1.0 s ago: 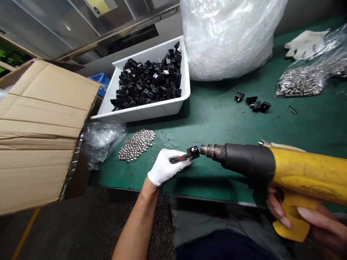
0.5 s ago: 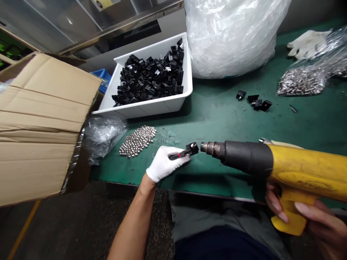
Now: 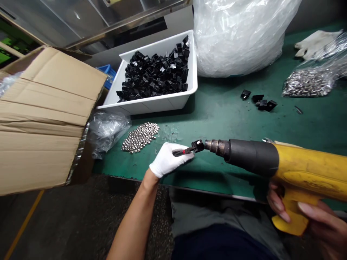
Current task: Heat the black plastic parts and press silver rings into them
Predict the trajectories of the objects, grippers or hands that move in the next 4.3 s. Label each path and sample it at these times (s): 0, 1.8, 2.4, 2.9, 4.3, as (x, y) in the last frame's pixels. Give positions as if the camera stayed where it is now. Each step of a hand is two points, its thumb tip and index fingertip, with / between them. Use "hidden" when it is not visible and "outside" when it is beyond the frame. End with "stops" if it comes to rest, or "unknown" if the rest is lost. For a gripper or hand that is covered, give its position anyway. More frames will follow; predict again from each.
yellow heat gun: (291, 168) (294, 162) (290, 162) (284, 162) (286, 162)
left hand: (194, 156)/(187, 160) (195, 155)/(194, 153) (192, 153)/(191, 150) (187, 152)/(186, 148) (189, 153)/(188, 149)
right hand: (300, 198)/(277, 185) (308, 200)/(282, 189) (305, 200)/(280, 185) (298, 197)/(277, 184) (300, 199)/(279, 185)

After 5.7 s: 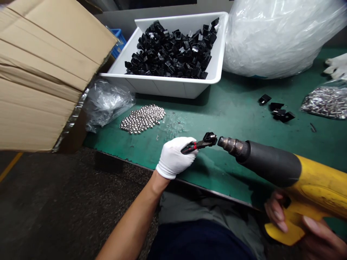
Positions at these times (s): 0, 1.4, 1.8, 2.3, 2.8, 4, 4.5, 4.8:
yellow heat gun: (303, 176) (306, 177) (303, 177) outside outside hidden hidden hidden
red and black pliers: (196, 146) (197, 146) (197, 147) (194, 147) (191, 147) (195, 162) (198, 170) (199, 171)
black plastic part with silver ring: (210, 139) (212, 139) (211, 139) (206, 140) (201, 140) (209, 151) (213, 159) (215, 161)
metal hex key: hidden hidden hidden (260, 165) (260, 165) (255, 164) (252, 167) (245, 166)
right hand: (307, 213)/(283, 196) (309, 219)/(283, 198) (308, 219)/(283, 199) outside outside (257, 166)/(256, 168) (253, 174)/(242, 171) (245, 171)/(238, 169)

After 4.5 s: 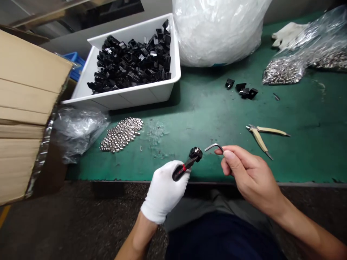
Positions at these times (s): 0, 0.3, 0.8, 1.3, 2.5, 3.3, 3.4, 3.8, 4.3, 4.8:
red and black pliers: (184, 168) (186, 169) (188, 169) (187, 172) (193, 173) (189, 173) stops
black plastic part with silver ring: (196, 154) (198, 155) (200, 156) (197, 157) (198, 154) (200, 157) (200, 158) (202, 162) (203, 163) (206, 165)
metal hex key: (223, 150) (219, 151) (217, 156) (214, 159) (212, 162) (217, 161) (218, 162) (220, 161) (223, 161) (224, 160)
left hand: (186, 170)/(184, 175) (188, 171)/(187, 175) (189, 172)/(187, 176) (194, 171)/(186, 183) (204, 171)/(201, 184) (194, 173)/(187, 185) (193, 173)/(187, 184) (192, 176)/(186, 187) (189, 176)/(184, 185) (188, 177)/(183, 183)
right hand: (226, 156)/(218, 156) (220, 156)/(215, 156) (218, 161)/(211, 161) (218, 161)/(213, 158) (213, 167)/(210, 164) (219, 165)/(216, 164) (220, 165)/(217, 164) (224, 165)/(220, 167) (225, 163)/(222, 165) (226, 162)/(226, 166)

